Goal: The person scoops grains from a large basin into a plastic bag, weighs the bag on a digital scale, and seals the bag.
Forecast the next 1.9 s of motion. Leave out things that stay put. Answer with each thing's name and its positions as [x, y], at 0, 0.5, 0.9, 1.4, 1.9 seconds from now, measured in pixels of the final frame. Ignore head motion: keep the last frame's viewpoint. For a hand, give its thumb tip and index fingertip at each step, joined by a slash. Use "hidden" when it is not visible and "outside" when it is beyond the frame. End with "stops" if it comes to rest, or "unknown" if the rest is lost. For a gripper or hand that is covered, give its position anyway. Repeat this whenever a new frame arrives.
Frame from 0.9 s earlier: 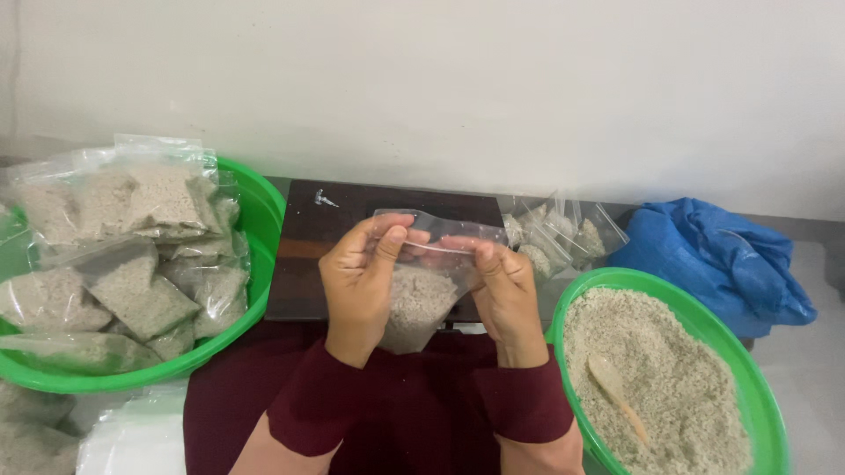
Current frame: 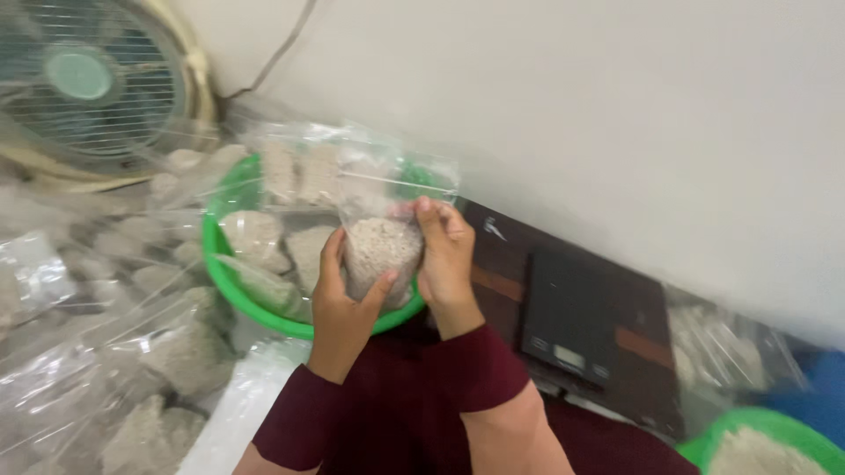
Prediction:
clear zip bag filled with grains: [383, 245] [288, 214] [295, 219] [277, 231] [277, 231]
left hand: [396, 274]/[339, 228] [292, 233]/[256, 214] [296, 242]/[272, 208] [233, 327]/[210, 298] [265, 415]/[242, 391]
right hand: [422, 197]/[417, 206] [290, 229]/[300, 199] [298, 235]/[302, 203] [324, 292]/[317, 265] [314, 366]/[305, 352]

